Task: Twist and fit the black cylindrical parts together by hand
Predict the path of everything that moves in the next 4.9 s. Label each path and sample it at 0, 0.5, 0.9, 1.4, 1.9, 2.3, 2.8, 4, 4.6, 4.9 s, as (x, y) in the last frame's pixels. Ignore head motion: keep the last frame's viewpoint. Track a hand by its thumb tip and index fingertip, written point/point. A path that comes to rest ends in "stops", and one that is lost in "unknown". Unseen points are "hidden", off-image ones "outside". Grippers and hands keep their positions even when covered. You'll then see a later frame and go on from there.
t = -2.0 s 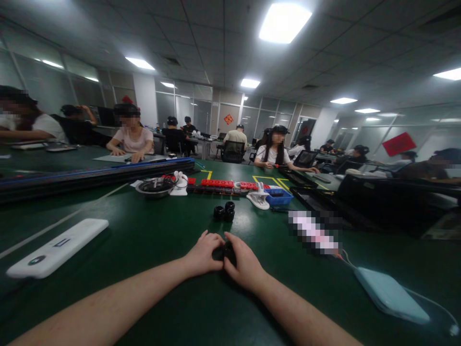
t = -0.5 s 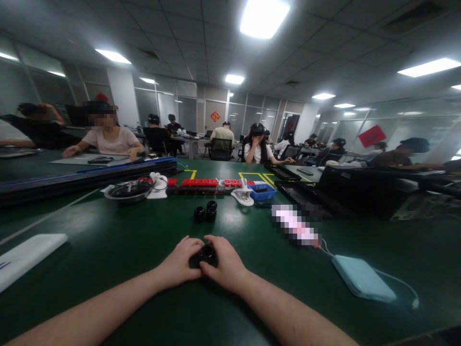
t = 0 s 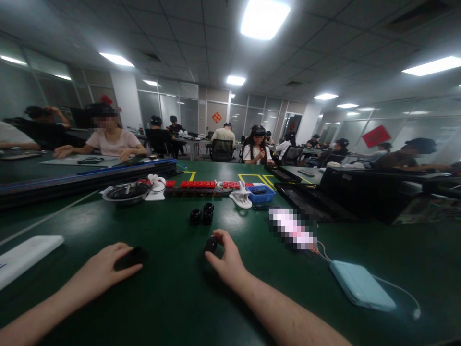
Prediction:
black cylindrical part: (130, 259) (103, 256) (81, 255) stops
black ring-shaped cap: (212, 245) (209, 246) (184, 281) (61, 224) (76, 240) (84, 249) stops
black cylindrical fitting with cap: (209, 208) (209, 208) (209, 208) (209, 208) (209, 208) (209, 208) (209, 208) (201, 269) (201, 273) (200, 274)
left hand: (137, 263)/(135, 256) (136, 255)/(128, 239) (188, 295)/(198, 287) (76, 224)/(89, 219) unknown
right hand: (209, 253)/(213, 233) (208, 252)/(208, 235) (182, 295)/(182, 273) (188, 281)/(180, 268) (189, 271)/(182, 271) (191, 267)/(185, 269) (203, 240)/(201, 236) (197, 268)/(196, 247) (193, 284)/(193, 251) (196, 283)/(188, 255)

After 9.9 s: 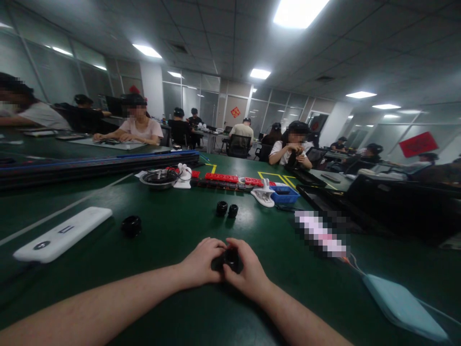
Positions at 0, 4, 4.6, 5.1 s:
left hand: (224, 277)/(230, 260) (224, 278)/(229, 259) (228, 268)/(229, 256) (222, 275)/(228, 254)
right hand: (229, 267)/(226, 242) (232, 239)/(240, 215) (219, 261)/(220, 237) (219, 274)/(220, 238)

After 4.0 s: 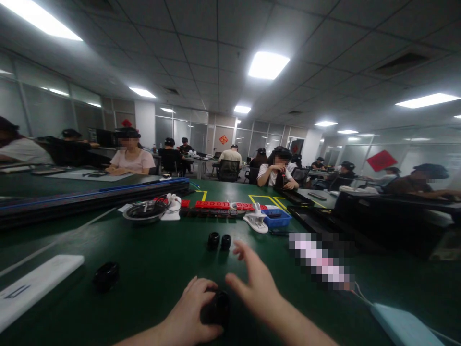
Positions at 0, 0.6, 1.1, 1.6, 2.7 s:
black cylindrical fitting with cap: (216, 309) (218, 300) (216, 305) stops
left hand: (218, 335)/(223, 305) (222, 319)/(222, 301) (215, 329)/(222, 298) (213, 326)/(221, 301) (213, 324)/(219, 300)
right hand: (224, 279)/(231, 248) (211, 310)/(211, 277) (211, 329)/(211, 279) (221, 323)/(213, 278) (220, 329)/(213, 285)

